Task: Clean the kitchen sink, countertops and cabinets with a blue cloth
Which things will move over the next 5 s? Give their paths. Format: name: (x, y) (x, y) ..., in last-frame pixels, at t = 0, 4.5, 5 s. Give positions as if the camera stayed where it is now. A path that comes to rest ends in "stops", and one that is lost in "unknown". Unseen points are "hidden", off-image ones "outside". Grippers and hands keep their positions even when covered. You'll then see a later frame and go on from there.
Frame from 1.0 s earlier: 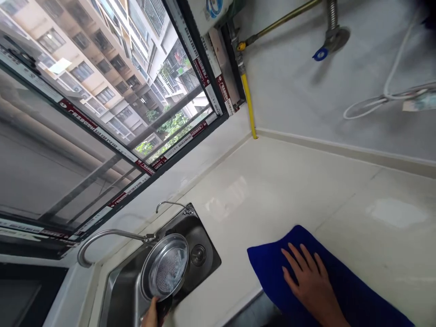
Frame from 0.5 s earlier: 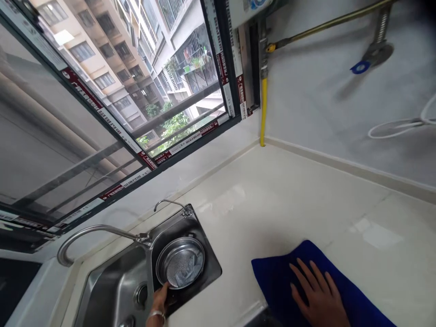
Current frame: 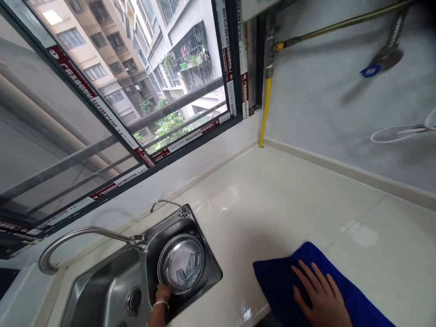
round metal strainer pan: (181, 263) (216, 271) hidden

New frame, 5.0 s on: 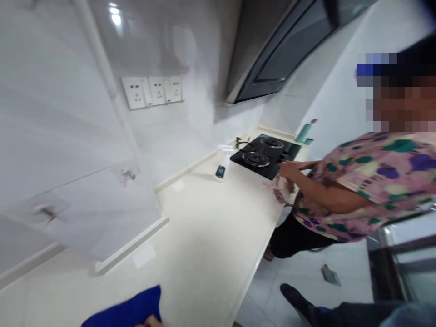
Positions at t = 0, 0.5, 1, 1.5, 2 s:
blue cloth: (193, 277) (192, 280) (218, 226) (196, 192) (176, 208)

